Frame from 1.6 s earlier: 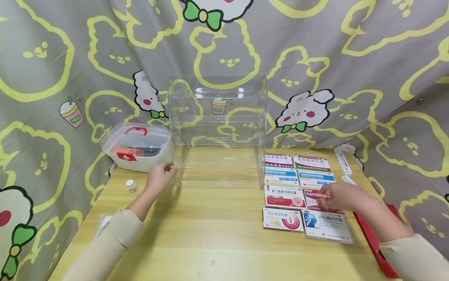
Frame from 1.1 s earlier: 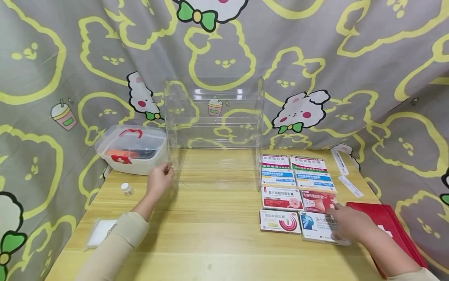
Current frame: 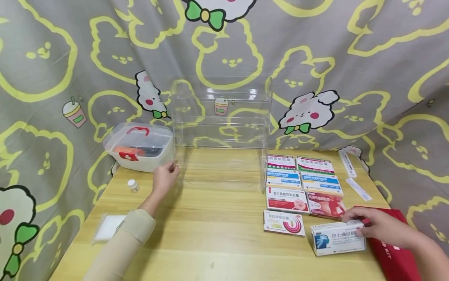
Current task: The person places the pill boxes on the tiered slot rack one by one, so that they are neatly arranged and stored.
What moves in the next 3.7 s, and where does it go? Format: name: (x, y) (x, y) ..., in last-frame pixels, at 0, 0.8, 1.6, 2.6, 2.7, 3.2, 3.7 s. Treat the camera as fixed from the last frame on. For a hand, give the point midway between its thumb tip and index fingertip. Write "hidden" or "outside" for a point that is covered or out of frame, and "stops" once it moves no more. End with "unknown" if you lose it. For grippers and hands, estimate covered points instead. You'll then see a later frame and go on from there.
white pill box with blue head picture: (338, 238) (283, 146) (215, 85) (189, 78) (190, 77) (194, 84) hidden
right hand: (351, 229) (307, 141) (237, 81) (206, 69) (207, 69) (209, 73) unknown

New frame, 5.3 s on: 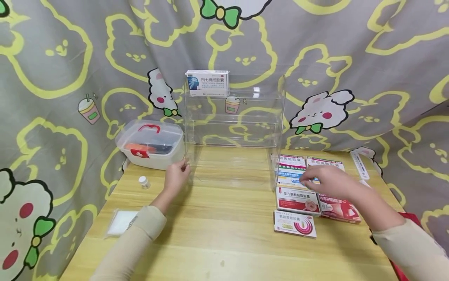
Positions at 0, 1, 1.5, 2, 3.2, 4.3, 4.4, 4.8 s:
white pill box with pink swirl: (295, 224) (295, 222) (292, 227) (290, 231) (289, 103) (260, 74) (260, 75) (258, 78)
right hand: (301, 185) (305, 227) (303, 224) (301, 231) (313, 96) (279, 63) (277, 63) (274, 64)

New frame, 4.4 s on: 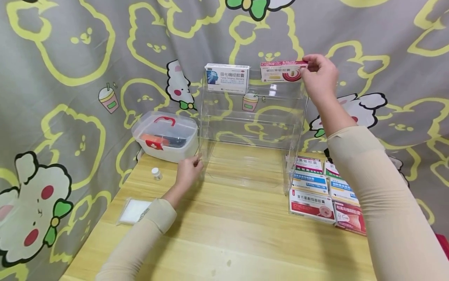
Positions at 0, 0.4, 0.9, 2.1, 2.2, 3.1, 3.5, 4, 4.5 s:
white pill box with pink swirl: (283, 72) (281, 75) (280, 83) stops
red pill box: (351, 219) (351, 219) (351, 219) (351, 219) (351, 219) (357, 218) (358, 220) (362, 224) (362, 227)
right hand: (303, 60) (300, 60) (302, 69) (354, 123) (358, 148) (361, 221) (362, 222) (367, 228) (378, 225)

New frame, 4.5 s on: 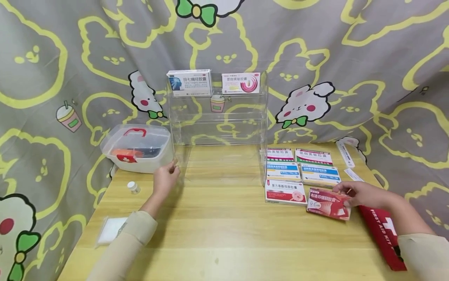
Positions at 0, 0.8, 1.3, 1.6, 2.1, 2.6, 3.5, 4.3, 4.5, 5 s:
red pill box: (328, 204) (315, 136) (260, 106) (229, 105) (208, 96) (194, 100) (191, 107) stops
right hand: (340, 199) (338, 135) (280, 102) (248, 98) (221, 87) (205, 91) (202, 97) (219, 97) (236, 105) (273, 160)

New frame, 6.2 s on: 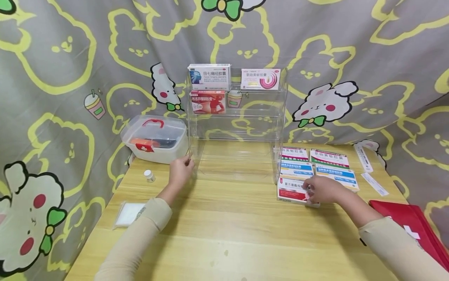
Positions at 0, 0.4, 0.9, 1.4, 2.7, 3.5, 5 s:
white pill box with red band: (297, 191) (298, 191) (298, 188) (300, 193) (308, 116) (257, 80) (254, 102)
right hand: (308, 197) (310, 196) (309, 195) (310, 195) (333, 119) (279, 72) (275, 94)

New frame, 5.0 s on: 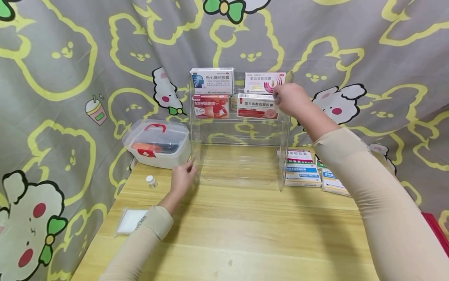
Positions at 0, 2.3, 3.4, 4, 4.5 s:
white pill box with blue stripe: (335, 182) (335, 182) (351, 186) (362, 176) (361, 150)
right hand: (280, 98) (353, 180) (358, 188) (381, 178) (382, 152)

